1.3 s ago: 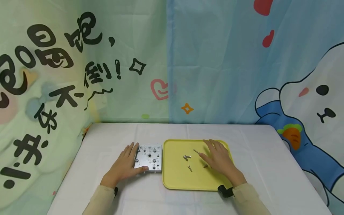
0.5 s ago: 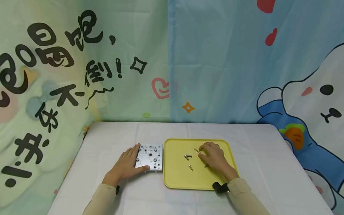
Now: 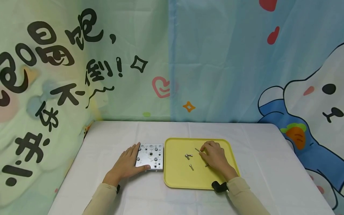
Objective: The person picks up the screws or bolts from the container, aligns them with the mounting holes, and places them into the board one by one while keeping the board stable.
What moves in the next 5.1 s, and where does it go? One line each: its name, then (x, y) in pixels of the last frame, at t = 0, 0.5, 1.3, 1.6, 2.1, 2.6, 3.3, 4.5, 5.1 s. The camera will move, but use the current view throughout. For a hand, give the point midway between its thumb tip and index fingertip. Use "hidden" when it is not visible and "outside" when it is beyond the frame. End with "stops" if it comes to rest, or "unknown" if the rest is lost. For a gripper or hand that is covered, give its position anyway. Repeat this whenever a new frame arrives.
thin silver screw: (197, 150) (197, 150) (189, 150) (183, 149) (173, 149) (165, 152) (161, 154) stops
right hand: (209, 149) (210, 149) (202, 147) (197, 146) (187, 146) (179, 149) (175, 149) (197, 149) (201, 152)

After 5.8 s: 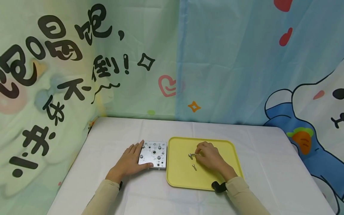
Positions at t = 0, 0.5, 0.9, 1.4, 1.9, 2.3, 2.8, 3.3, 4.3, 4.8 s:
small silver screw: (193, 155) (188, 153) (180, 154) (171, 157) (164, 162) stops
right hand: (205, 151) (200, 151) (193, 152) (184, 154) (179, 157) (178, 158) (177, 157) (176, 157) (204, 148) (204, 151)

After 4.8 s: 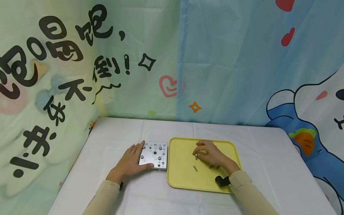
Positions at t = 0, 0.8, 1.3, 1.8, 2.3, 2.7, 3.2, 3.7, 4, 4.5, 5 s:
thick silver bolt: (196, 156) (193, 155) (183, 151) (172, 150) (162, 150) (156, 152) stops
right hand: (205, 152) (204, 150) (195, 148) (184, 148) (175, 148) (171, 148) (168, 148) (179, 147) (192, 149) (202, 159) (204, 163)

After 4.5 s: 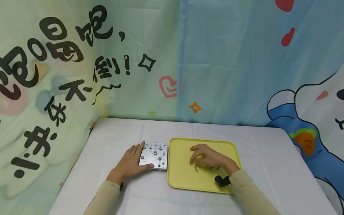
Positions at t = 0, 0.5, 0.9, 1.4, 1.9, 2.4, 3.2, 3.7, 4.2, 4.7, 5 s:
medium silver bolt: (195, 168) (195, 168) (193, 169) (191, 164) (182, 161) (170, 160) (160, 164) stops
right hand: (203, 159) (204, 163) (204, 163) (202, 159) (194, 156) (182, 155) (173, 159) (172, 160) (176, 159) stops

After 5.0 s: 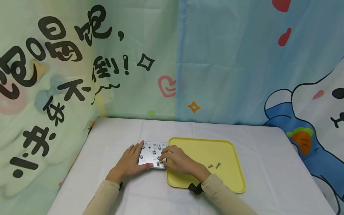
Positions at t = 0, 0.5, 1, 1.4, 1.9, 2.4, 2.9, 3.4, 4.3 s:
short silver screw: (210, 166) (210, 166) (210, 166) (210, 166) (210, 166) (203, 161) (189, 152) (173, 147) (163, 145)
right hand: (174, 159) (178, 158) (209, 155) (219, 160) (219, 162) (213, 157) (199, 148) (185, 143) (176, 141)

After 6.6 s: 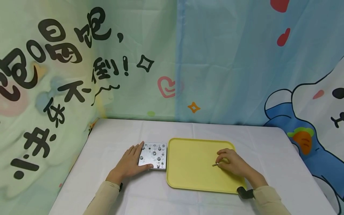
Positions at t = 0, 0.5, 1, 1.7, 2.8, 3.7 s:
long silver bolt: (215, 165) (205, 158) (189, 149) (162, 141) (150, 146) (150, 147)
right hand: (225, 160) (216, 153) (200, 145) (175, 138) (163, 142) (171, 158)

